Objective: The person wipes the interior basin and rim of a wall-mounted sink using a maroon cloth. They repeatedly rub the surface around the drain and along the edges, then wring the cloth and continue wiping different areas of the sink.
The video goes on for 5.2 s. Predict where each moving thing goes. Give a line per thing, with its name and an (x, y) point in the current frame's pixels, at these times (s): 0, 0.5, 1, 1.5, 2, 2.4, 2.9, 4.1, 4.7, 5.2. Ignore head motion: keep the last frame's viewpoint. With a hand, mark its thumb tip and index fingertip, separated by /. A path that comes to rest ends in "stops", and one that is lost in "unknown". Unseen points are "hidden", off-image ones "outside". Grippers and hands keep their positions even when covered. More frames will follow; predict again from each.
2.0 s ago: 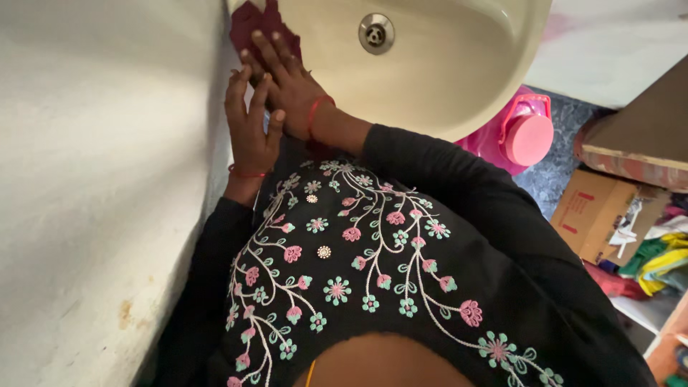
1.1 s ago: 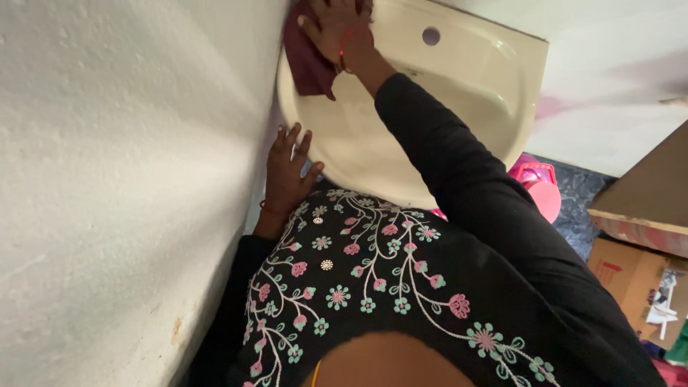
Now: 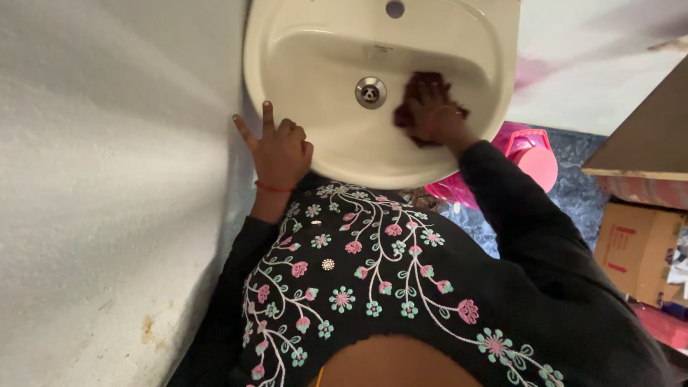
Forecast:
maroon cloth: (428, 105) (320, 104) (348, 108) (304, 92) (382, 110) (347, 164) (397, 121) (363, 144) (367, 141) (365, 124)
left hand: (300, 143)/(298, 142) (318, 150)/(309, 136) (317, 155)/(314, 137) (314, 160)/(312, 131) (323, 161)/(317, 135) (324, 162)/(309, 141) (324, 166)/(312, 141) (317, 164)/(308, 137) (346, 153)/(345, 124) (340, 143)/(340, 111)
right hand: (409, 133)/(412, 98) (316, 145)/(298, 118) (335, 133)/(324, 96) (310, 132)/(276, 101) (367, 132)/(368, 111) (344, 183)/(329, 166) (377, 141)/(375, 105) (354, 142)/(374, 85) (359, 138)/(367, 96) (363, 121)/(371, 89)

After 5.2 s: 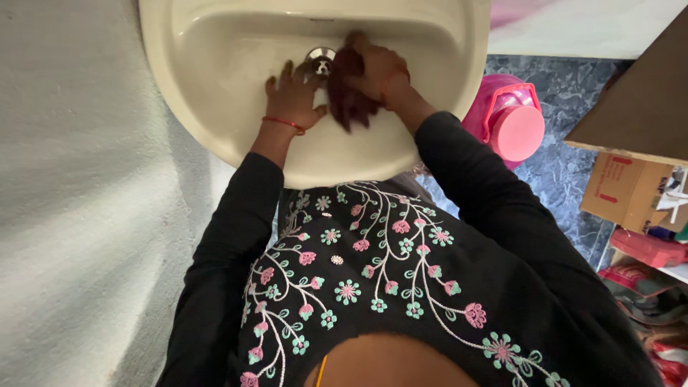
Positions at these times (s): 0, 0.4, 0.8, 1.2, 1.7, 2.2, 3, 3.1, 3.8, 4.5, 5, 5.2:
maroon cloth: (350, 88) (342, 81) (346, 93) (340, 96) (340, 107) (341, 104) (347, 118) (348, 118) (341, 98) (340, 104) stops
left hand: (325, 112)/(321, 75) (316, 106)/(300, 61) (325, 108)/(315, 74) (318, 97)/(306, 66) (320, 127)/(304, 124) (322, 112)/(309, 70) (317, 104)/(309, 88) (312, 100)/(307, 90) (312, 114)/(302, 105) (313, 110)/(318, 76) (309, 101)/(312, 76) (309, 102)/(312, 77)
right hand: (348, 85)/(354, 46) (341, 123)/(322, 70) (334, 119)/(329, 68) (328, 115)/(316, 68) (337, 83)/(319, 63) (336, 87)/(323, 70) (337, 73)/(337, 67) (339, 84)/(338, 71) (332, 68)/(330, 56) (337, 82)/(338, 77) (332, 74)/(334, 65) (338, 82)/(334, 70)

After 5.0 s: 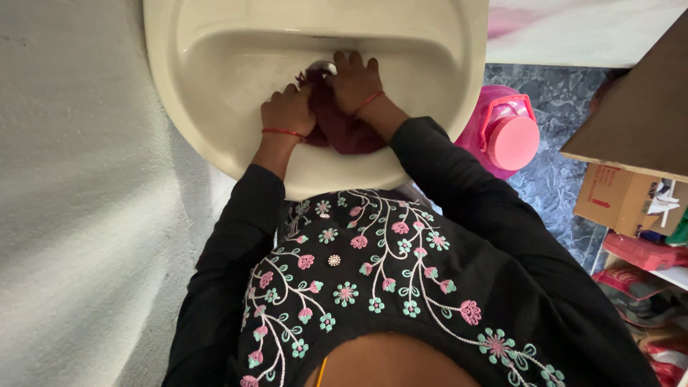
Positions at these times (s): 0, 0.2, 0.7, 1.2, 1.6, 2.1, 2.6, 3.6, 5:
maroon cloth: (340, 114) (339, 114) (342, 116) (336, 109) (339, 114) (346, 109) (337, 100) (360, 103) (335, 97)
left hand: (307, 109)/(310, 85) (307, 110)/(310, 86) (308, 112)/(304, 75) (307, 107)/(308, 82) (312, 112)/(312, 91) (320, 111)/(315, 78) (318, 115)/(309, 78) (321, 116)/(317, 121) (350, 124)/(354, 112)
right hand: (329, 82)/(332, 74) (335, 90)/(331, 78) (337, 103)/(327, 87) (334, 89)/(335, 84) (334, 102)/(322, 80) (340, 88)/(329, 69) (342, 102)/(333, 88) (353, 67)/(357, 59) (390, 76)/(379, 69)

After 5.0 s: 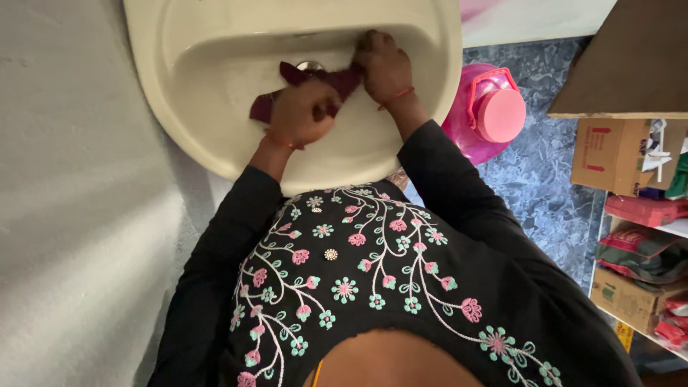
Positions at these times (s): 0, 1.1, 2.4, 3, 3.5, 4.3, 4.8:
maroon cloth: (314, 90) (321, 100) (322, 102) (321, 101) stops
left hand: (330, 117)/(334, 104) (304, 116)/(296, 111) (309, 116)/(300, 78) (307, 117)/(301, 83) stops
right hand: (368, 65)/(356, 59) (339, 84)/(333, 72) (330, 92)/(318, 84) (327, 87)/(329, 81) (326, 95)/(314, 87) (319, 89)/(319, 83) (323, 94)/(320, 83)

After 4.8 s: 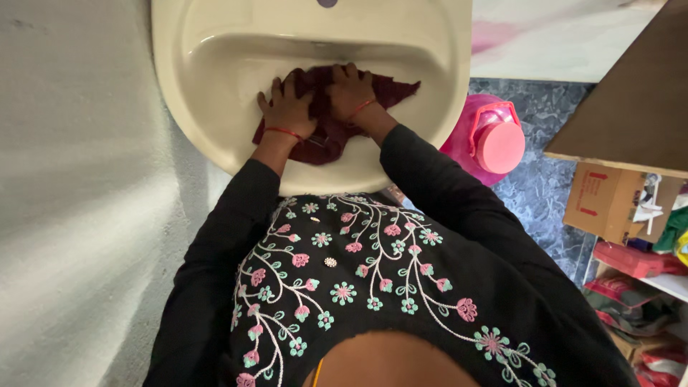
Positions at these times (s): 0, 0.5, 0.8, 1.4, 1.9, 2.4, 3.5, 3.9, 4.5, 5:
maroon cloth: (327, 111) (325, 108) (326, 107) (323, 100) (324, 107) (329, 121) (329, 117) (328, 116) (330, 118) (337, 156)
left hand: (314, 122)/(313, 95) (308, 121)/(303, 92) (300, 114)/(291, 79) (292, 97)/(280, 76) (306, 104)/(292, 65) (305, 107)/(299, 89) (309, 110)/(308, 92) (308, 110)/(307, 95) (311, 114)/(308, 94) (307, 111)/(307, 87)
right hand: (334, 105)/(331, 95) (331, 106)/(325, 90) (336, 104)/(339, 93) (319, 101)/(299, 72) (328, 104)/(320, 82) (317, 124)/(319, 109) (334, 97)/(328, 87) (334, 104)/(320, 88) (337, 94)/(326, 84) (351, 166)/(336, 155)

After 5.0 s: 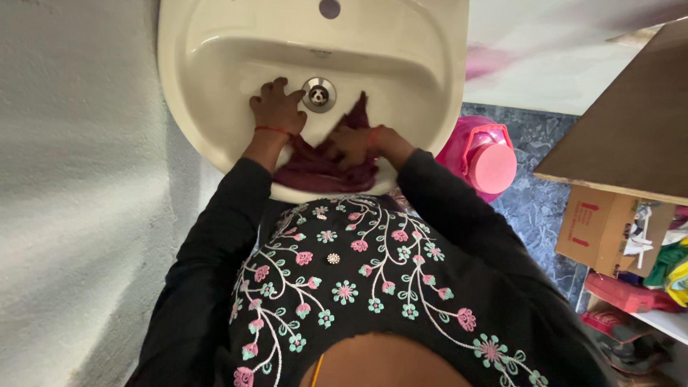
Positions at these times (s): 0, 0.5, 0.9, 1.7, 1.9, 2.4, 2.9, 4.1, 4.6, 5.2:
maroon cloth: (329, 161) (320, 151) (365, 115) (284, 154) (303, 162) (400, 26) (376, 11) (347, 6) (315, 12) (386, 32)
left hand: (301, 115)/(303, 92) (304, 118)/(305, 92) (314, 134)/(311, 102) (246, 148)/(248, 128) (256, 155)/(255, 128) (275, 138)/(268, 101) (286, 20)/outside (295, 17)/outside (273, 6)/outside (273, 13)/outside
right hand: (342, 172)/(327, 161) (312, 190)/(304, 157) (360, 152)/(362, 126) (286, 187)/(283, 169) (343, 169)/(322, 155) (375, 77)/(395, 28) (330, 47)/outside (337, 26)/outside (295, 39)/(284, 3) (372, 14)/outside

